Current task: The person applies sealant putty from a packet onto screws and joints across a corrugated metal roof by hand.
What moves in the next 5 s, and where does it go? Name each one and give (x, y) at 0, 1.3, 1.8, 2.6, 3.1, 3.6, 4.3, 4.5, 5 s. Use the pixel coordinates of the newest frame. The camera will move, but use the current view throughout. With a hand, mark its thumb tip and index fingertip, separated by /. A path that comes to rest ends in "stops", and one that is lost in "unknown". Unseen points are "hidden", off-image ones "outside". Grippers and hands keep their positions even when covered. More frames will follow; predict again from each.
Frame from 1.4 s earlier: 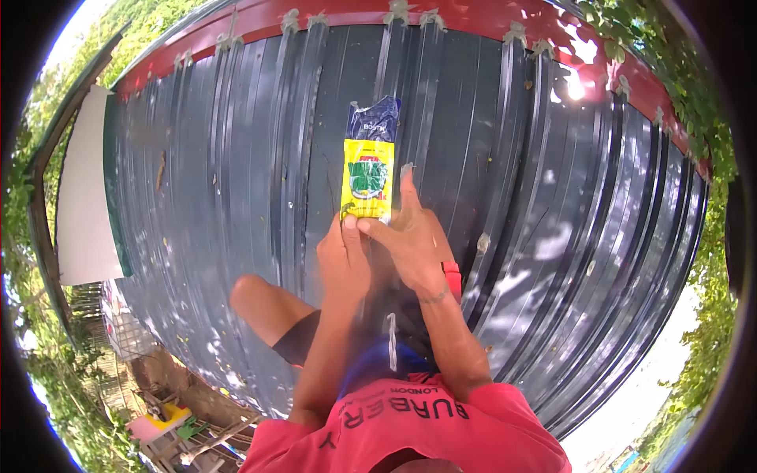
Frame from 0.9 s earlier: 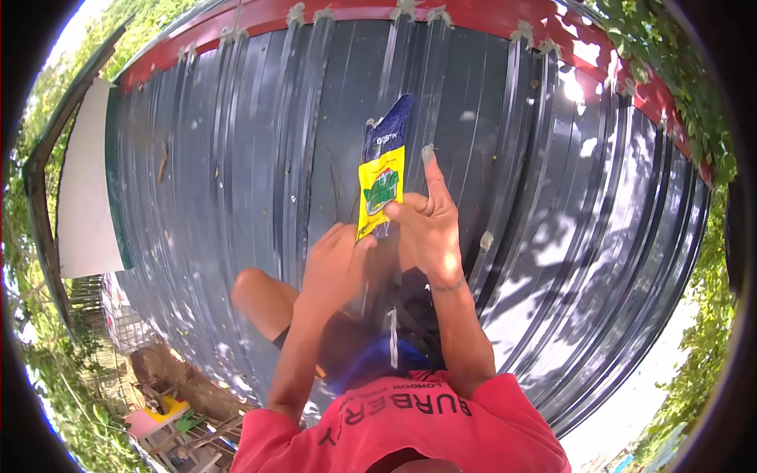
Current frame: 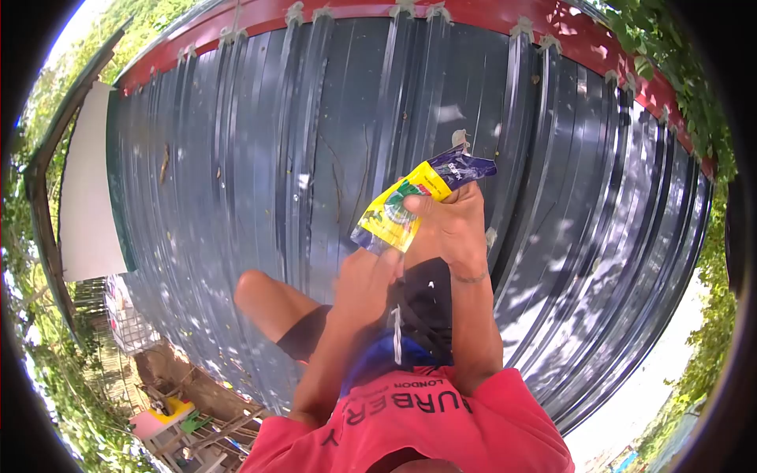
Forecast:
yellow and blue sealant packet: (420, 196) (402, 186) (441, 186) (423, 202) (371, 205) (404, 208) (353, 210) (364, 219) (361, 238)
left hand: (393, 254)/(396, 271) (378, 238)/(391, 250) (392, 237)/(401, 237) (381, 251)/(379, 268) (374, 240)/(389, 251) (386, 275)/(389, 281) (366, 236)/(377, 230) (373, 248)/(377, 243) (358, 253)/(368, 250)
right hand: (404, 197)/(443, 141) (396, 193)/(419, 153) (389, 192)/(426, 136) (404, 178)/(421, 137) (370, 220)/(409, 160) (399, 187)/(444, 130) (365, 228)/(410, 165) (375, 219)/(430, 158) (373, 223)/(416, 169)

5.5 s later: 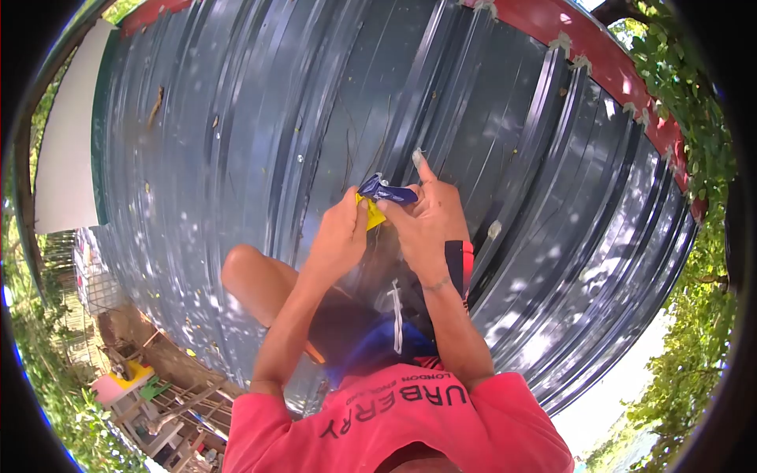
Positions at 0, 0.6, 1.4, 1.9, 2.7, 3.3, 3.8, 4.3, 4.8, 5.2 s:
yellow and blue sealant packet: (377, 201) (348, 181) (359, 190) (358, 185) (294, 147) (291, 151) (298, 153) (295, 156) stops
left hand: (364, 204)/(363, 199) (347, 176)/(339, 176) (353, 181)/(341, 185) (353, 176)/(340, 177) (288, 146)/(279, 150) (284, 149)/(277, 152) (293, 149)/(284, 152) stops
right hand: (382, 200)/(418, 158) (438, 180)/(433, 158) (382, 186)/(372, 167) (389, 179)/(375, 174) (397, 194)/(383, 178) (401, 203)/(392, 177) (398, 209)/(392, 188) (401, 196)/(393, 185) (390, 198)/(395, 173) (397, 205)/(389, 179)

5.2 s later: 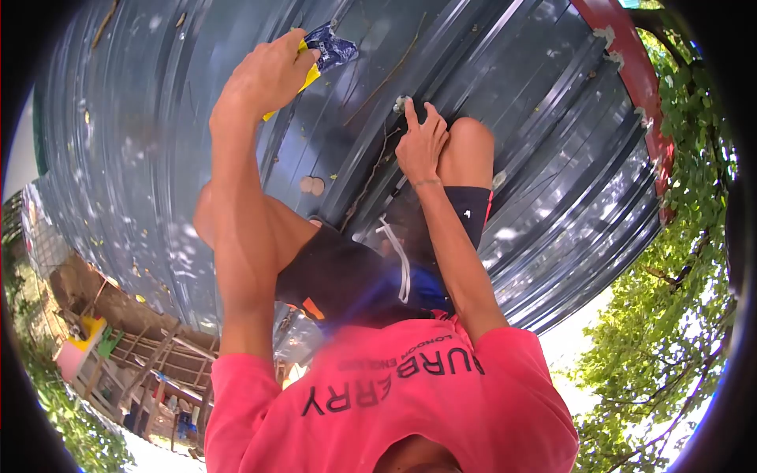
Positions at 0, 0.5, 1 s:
right hand: (411, 135)/(409, 104) (408, 132)/(397, 104) (400, 146)/(403, 113)

